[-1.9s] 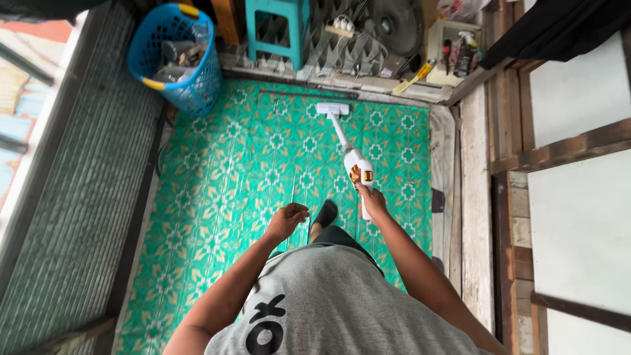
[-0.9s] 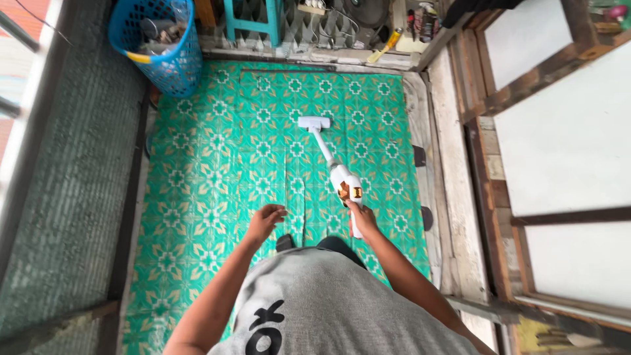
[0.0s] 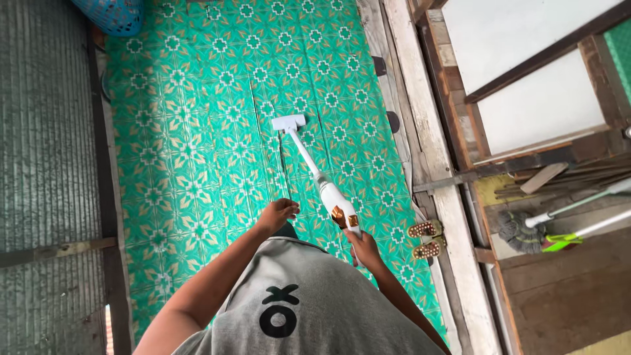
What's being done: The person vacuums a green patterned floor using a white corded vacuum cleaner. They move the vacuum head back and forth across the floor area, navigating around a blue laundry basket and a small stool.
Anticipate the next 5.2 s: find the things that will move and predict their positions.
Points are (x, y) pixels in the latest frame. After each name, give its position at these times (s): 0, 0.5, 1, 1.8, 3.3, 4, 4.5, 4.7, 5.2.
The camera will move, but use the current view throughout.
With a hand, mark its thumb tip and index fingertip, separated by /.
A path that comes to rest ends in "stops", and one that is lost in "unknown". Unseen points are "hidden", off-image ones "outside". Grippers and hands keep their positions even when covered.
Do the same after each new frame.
white stick vacuum cleaner: (326, 187) (326, 156) (311, 52) outside outside outside outside outside outside
left hand: (295, 205)/(298, 205) (289, 191)/(291, 191) (276, 93)/(280, 96) outside (237, 1)/(232, 12) (218, 26)/(214, 32) outside outside outside
right hand: (347, 231)/(350, 241) (344, 192)/(347, 204) (327, 78)/(332, 92) outside outside outside outside outside outside

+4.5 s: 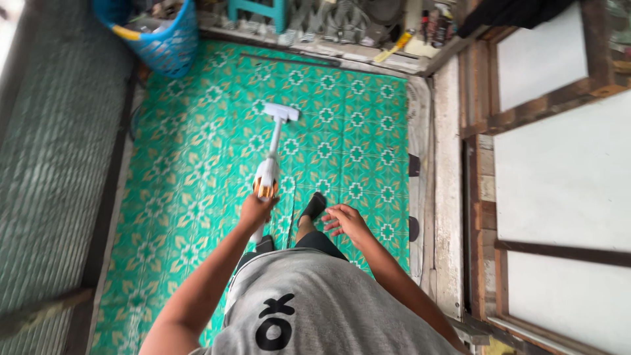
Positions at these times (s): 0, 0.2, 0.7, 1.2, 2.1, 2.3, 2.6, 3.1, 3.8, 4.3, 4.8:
white stick vacuum cleaner: (269, 165) (284, 121) (262, 136) (250, 189) (264, 159) (260, 189) (253, 161) (260, 147) (237, 308) outside outside
left hand: (276, 199)/(270, 202) (294, 147)/(287, 153) (261, 167)/(254, 172) (255, 227)/(250, 232) (273, 194)/(266, 202) (268, 226)/(261, 227) (262, 193)/(256, 197) (264, 175)/(259, 179) (233, 346)/(230, 349) outside outside
right hand: (331, 209)/(327, 211) (356, 205)/(350, 207) (342, 199)/(337, 202) (305, 204)/(300, 209) (343, 204)/(336, 208) (323, 205)/(317, 210) (325, 211)/(319, 214) (361, 251)/(351, 249) outside outside outside

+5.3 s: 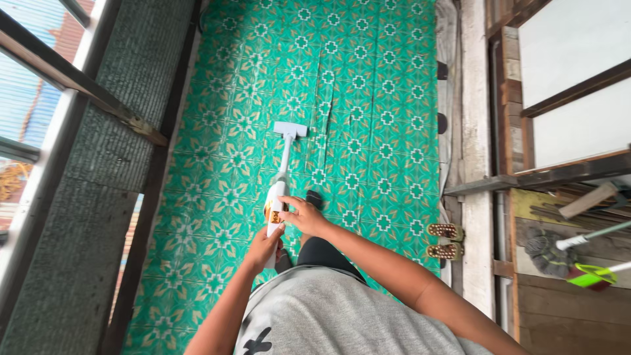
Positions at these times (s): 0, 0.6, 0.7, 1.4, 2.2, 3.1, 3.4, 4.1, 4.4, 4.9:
white stick vacuum cleaner: (279, 186) (280, 154) (282, 137) (291, 18) outside (304, 1) outside outside outside outside
left hand: (282, 226)/(281, 234) (285, 190)/(282, 201) (287, 171)/(283, 182) (290, 47)/(286, 61) outside (303, 28)/(298, 44) (301, 14)/(298, 30) outside outside (312, 5)/(309, 21)
right hand: (282, 216)/(280, 199) (314, 184)/(309, 185) (326, 163)/(321, 167) (353, 40)/(350, 45) outside (368, 28)/(367, 27) (361, 8)/(366, 3) outside outside (371, 24)/(369, 35)

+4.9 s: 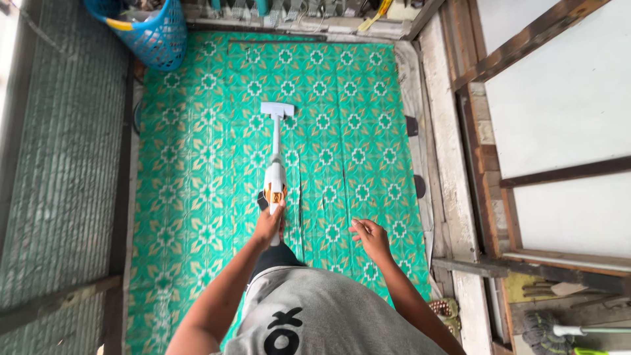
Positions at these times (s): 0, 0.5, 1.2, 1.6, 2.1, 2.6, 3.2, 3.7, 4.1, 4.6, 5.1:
white stick vacuum cleaner: (275, 169) (271, 176) (274, 43) (279, 60) (310, 152) (319, 138) (324, 50) outside outside (332, 67) (345, 177)
left hand: (283, 203)/(282, 217) (273, 210)/(272, 223) (281, 64)/(278, 79) (291, 80)/(289, 98) (322, 184)/(322, 195) (338, 174)/(342, 183) (284, 85)/(292, 98) (265, 35)/(273, 46) (257, 38)/(265, 48) (255, 87)/(262, 94) (255, 196)/(261, 199)
right hand: (355, 221)/(353, 224) (348, 218)/(347, 220) (339, 125)/(337, 130) (342, 140)/(339, 144) (342, 218)/(338, 222) (333, 196)/(329, 197) (339, 92)/(337, 99) (333, 6)/(332, 14) (320, 4)/(323, 9) (344, 98)/(346, 101) (358, 212)/(359, 213)

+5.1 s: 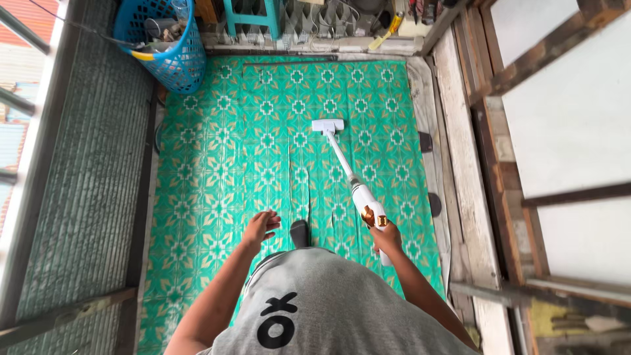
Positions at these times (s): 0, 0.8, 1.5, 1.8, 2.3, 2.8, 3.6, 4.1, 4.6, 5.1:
white stick vacuum cleaner: (360, 191) (377, 334) (364, 222) (357, 157) (352, 68) (349, 43) (358, 143) (372, 224) (378, 264) (380, 212)
left hand: (269, 211)/(275, 213) (312, 330)/(315, 329) (300, 252)/(304, 253) (294, 183)/(299, 185) (284, 104)/(290, 108) (282, 70)/(288, 75) (288, 153)/(294, 156) (307, 248)/(313, 250) (327, 263)/(332, 266) (311, 252)/(318, 253)
right hand: (373, 228)/(375, 228) outside (376, 255)/(392, 238) (371, 183)/(386, 168) (366, 88)/(379, 77) (362, 59)/(373, 53) (373, 171)/(384, 168) (387, 262)/(399, 256) (393, 309)/(405, 303) (394, 246)/(406, 243)

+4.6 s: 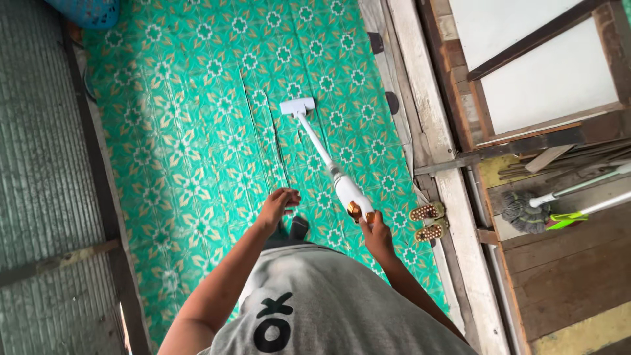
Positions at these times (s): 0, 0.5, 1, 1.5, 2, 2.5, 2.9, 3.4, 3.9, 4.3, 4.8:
white stick vacuum cleaner: (342, 181) (337, 130) (306, 59) outside outside (312, 38) (328, 109) (339, 158) (338, 151) (326, 107) (299, 9)
left hand: (291, 189)/(297, 191) (272, 180)/(280, 181) (258, 109)/(264, 113) (229, 17)/(237, 24) outside/(231, 1) (243, 55)/(252, 60) (256, 125)/(263, 128) (291, 176)/(297, 179) (296, 170)/(302, 174) (277, 131)/(282, 136) (250, 38)/(258, 45)
right hand: (361, 219)/(373, 212) (355, 161)/(367, 157) (322, 86)/(334, 84) outside outside (333, 66)/(345, 66) (348, 139)/(358, 137) (356, 196)/(368, 193) (354, 186)/(365, 184) (343, 137)/(354, 134) (319, 35)/(330, 34)

